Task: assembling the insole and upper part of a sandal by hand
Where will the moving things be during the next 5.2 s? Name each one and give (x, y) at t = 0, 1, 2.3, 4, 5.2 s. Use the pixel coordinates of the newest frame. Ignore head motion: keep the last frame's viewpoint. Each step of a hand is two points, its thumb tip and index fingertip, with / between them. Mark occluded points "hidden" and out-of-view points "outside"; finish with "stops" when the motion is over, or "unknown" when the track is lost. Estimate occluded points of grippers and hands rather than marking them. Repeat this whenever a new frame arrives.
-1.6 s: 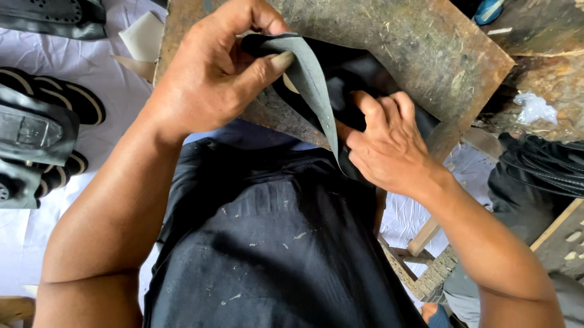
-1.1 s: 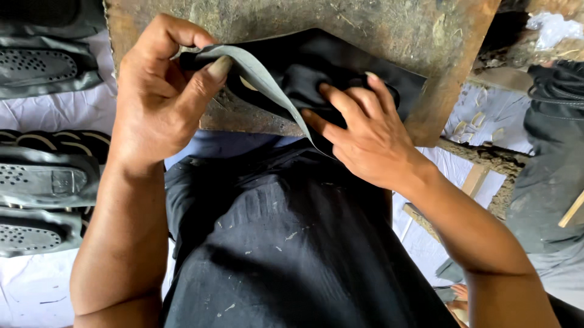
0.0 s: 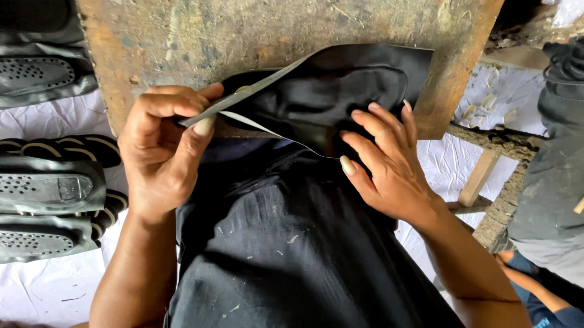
black leather sheet glued to an insole: (324, 98) (307, 95) (288, 100) (268, 95) (279, 97)
left hand: (204, 122)/(196, 113) (216, 150)/(220, 140) (200, 138)/(212, 120) (180, 131)/(185, 118) (175, 134)/(181, 123)
right hand: (341, 157)/(341, 137) (308, 121)/(288, 108) (296, 109)/(273, 106) (260, 142)/(280, 127) (271, 131)/(289, 126)

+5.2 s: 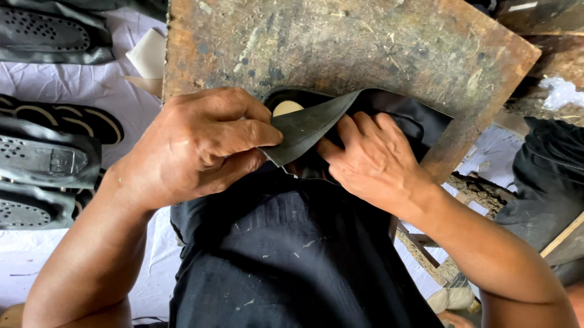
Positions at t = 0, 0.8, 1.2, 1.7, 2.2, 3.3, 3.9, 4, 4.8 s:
black leather sheet glued to an insole: (351, 129) (349, 124) (361, 122) (368, 120) (365, 122) (359, 123) (354, 124) (352, 122) (339, 116)
left hand: (268, 149)/(277, 141) (267, 152)/(289, 139) (276, 147)/(293, 134) (280, 143)/(292, 132) (278, 140)/(289, 129) (267, 136)/(280, 127) (264, 132)/(273, 122) (264, 130)/(270, 120) (243, 125)/(257, 118)
right hand: (320, 152)/(339, 151) (325, 150)/(334, 141) (332, 149)/(324, 138) (338, 147)/(317, 133) (317, 161)/(312, 131) (301, 163)/(299, 129) (323, 142)/(301, 135) (331, 149)/(307, 135) (304, 160)/(304, 132)

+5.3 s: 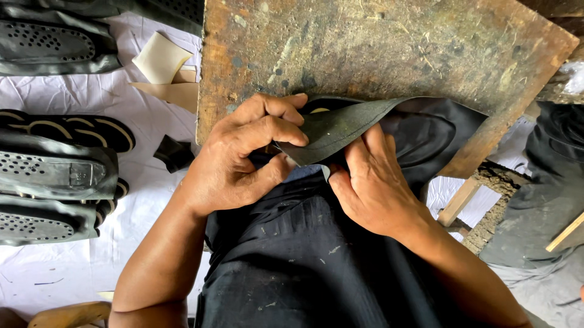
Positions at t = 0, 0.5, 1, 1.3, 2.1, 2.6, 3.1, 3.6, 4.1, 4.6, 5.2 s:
black leather sheet glued to an insole: (379, 132) (375, 128) (371, 131) (374, 135) (372, 139) (374, 138) (373, 140) (398, 147) (400, 141) (411, 143) (481, 116)
left hand: (287, 151)/(303, 146) (289, 151)/(301, 140) (288, 150)/(298, 134) (285, 150)/(299, 135) (282, 146)/(293, 136) (286, 146)/(294, 138) (287, 146)/(296, 138) (302, 149)/(312, 139) (320, 150)/(324, 140) (326, 150)/(327, 137) (372, 135)/(378, 125)
right hand: (336, 170)/(339, 151) (333, 166)/(334, 146) (325, 164)/(329, 144) (325, 164)/(322, 140) (333, 179)/(322, 144) (339, 176)/(333, 144) (332, 176)/(330, 131) (459, 192)/(461, 180) (477, 129)/(474, 120) (467, 123)/(480, 122) (464, 184)/(470, 173)

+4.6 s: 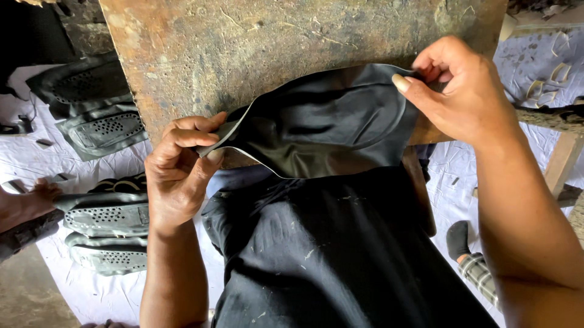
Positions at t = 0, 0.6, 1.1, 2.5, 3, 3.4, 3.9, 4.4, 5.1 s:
black leather sheet glued to an insole: (319, 123) (350, 77) (352, 85) (345, 98) (315, 90) (284, 80) (273, 77) (259, 83) (239, 117)
cobbler's hammer with wooden handle: (414, 173) (414, 173) (429, 180) hidden (381, 142) (345, 109) (330, 101) (307, 85) (250, 83)
left hand: (216, 154)/(213, 143) (251, 129)/(252, 119) (247, 132)/(244, 124) (254, 137)/(251, 132) (238, 139)/(240, 131) (225, 134)/(232, 123) (224, 127)/(231, 117) (223, 130)/(227, 117) (222, 139)/(209, 110)
right hand: (399, 81)/(415, 75) (439, 146)/(445, 132) (426, 200)/(438, 198) unknown

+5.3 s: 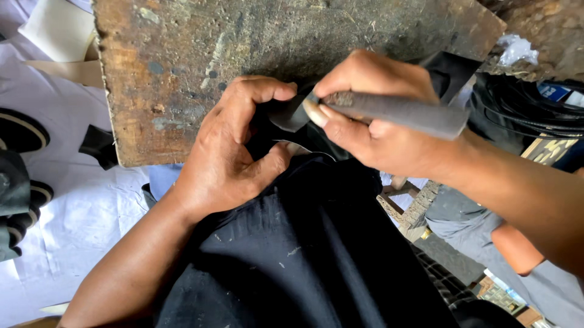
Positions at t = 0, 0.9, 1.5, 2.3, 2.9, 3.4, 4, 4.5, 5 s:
black leather sheet glued to an insole: (338, 128) (367, 109) (320, 110) (433, 115) (456, 130) (401, 116) (420, 115) (403, 109) (403, 104)
cobbler's hammer with wooden handle: (379, 114) (405, 117) (394, 100) (358, 162) (384, 178) (394, 167) (403, 157) stops
left hand: (285, 142)/(286, 93) (295, 144)/(300, 93) (267, 149)/(280, 82) (307, 167)/(318, 77) (428, 146)/(368, 123) (336, 113)/(330, 126) (395, 113)/(365, 127) (335, 96)/(340, 95) (335, 101)/(344, 65)
right hand: (310, 106)/(322, 97) (409, 71)/(412, 78) (334, 80)/(343, 73) (354, 168)/(364, 156) (391, 177)/(388, 171) (419, 193)/(425, 170) (378, 153)/(394, 111) (368, 150)/(384, 108) (373, 142)/(383, 106)

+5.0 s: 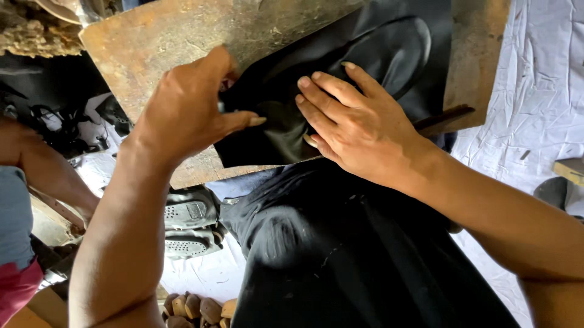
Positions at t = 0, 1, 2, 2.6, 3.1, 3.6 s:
black leather sheet glued to an insole: (333, 84) (316, 85) (312, 82) (318, 89) (302, 91) (296, 96)
left hand: (258, 112)/(229, 89) (259, 81)/(197, 87) (232, 72)/(226, 74) (307, 19)/(280, 27) (340, 32)/(313, 42) (326, 29)/(306, 32)
right hand: (306, 133)/(299, 98) (305, 122)/(292, 96) (310, 117)/(291, 95) (310, 141)/(306, 106) (312, 143)/(307, 110) (344, 82)/(352, 46)

